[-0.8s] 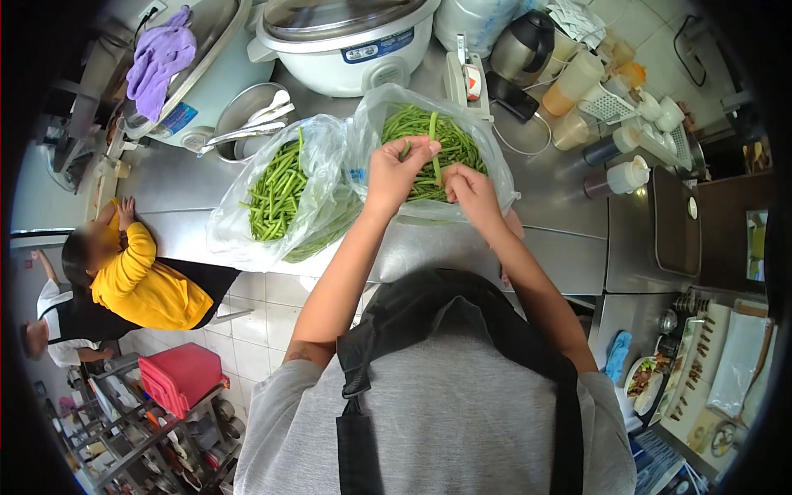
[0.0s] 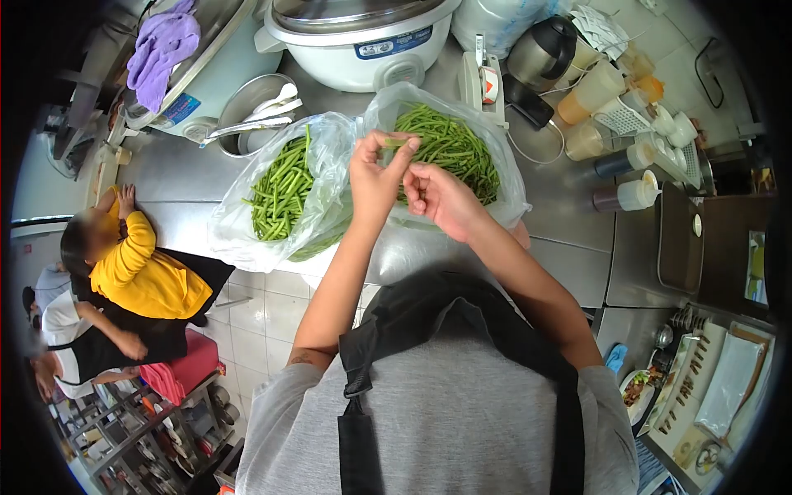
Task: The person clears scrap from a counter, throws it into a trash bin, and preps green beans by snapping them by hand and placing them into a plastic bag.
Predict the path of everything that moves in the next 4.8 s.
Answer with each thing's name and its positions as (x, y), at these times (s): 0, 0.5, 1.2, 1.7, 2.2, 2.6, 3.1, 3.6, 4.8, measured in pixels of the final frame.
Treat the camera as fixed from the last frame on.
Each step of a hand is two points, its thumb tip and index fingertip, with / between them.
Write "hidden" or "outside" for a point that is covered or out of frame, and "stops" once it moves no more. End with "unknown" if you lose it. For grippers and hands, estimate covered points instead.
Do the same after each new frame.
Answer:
green bean: hidden hidden (434, 182) (427, 161) (427, 188) (425, 173) (450, 161) hidden (440, 176)
left hand: (413, 146)/(401, 147) (303, 155)/(279, 138) (424, 188)/(432, 175) (430, 164)/(430, 158) (431, 156)/(436, 147) (411, 153)/(418, 146) (431, 162)/(435, 158) (431, 161)/(428, 152) (441, 162)/(441, 158)
right hand: (415, 167)/(410, 182) (429, 166)/(429, 155) (447, 184)/(450, 179) (466, 164)/(456, 161) (431, 194)/(420, 208) (441, 180)/(434, 198) (486, 147)/(479, 153) (472, 162)/(465, 139) (461, 182)/(444, 193)

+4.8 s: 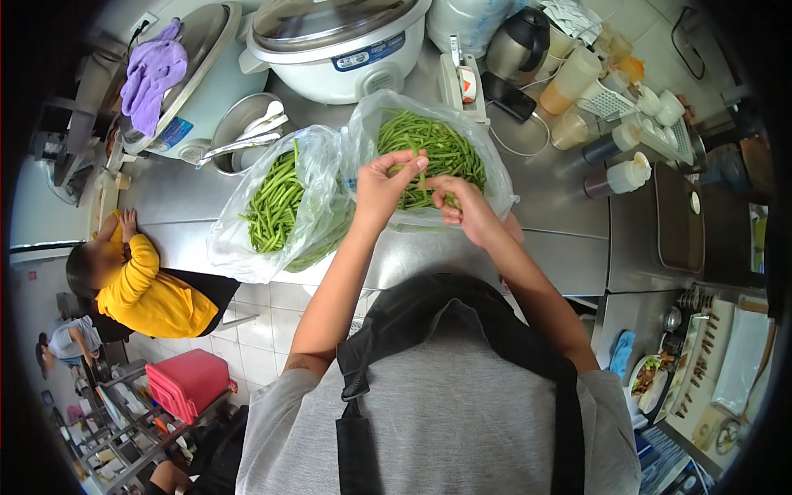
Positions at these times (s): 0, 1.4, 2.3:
left hand: (421, 162)/(421, 158) (410, 165)/(409, 143) (436, 162)/(441, 154)
right hand: (442, 179)/(427, 192) (441, 148)/(449, 150) (459, 155)/(453, 168)

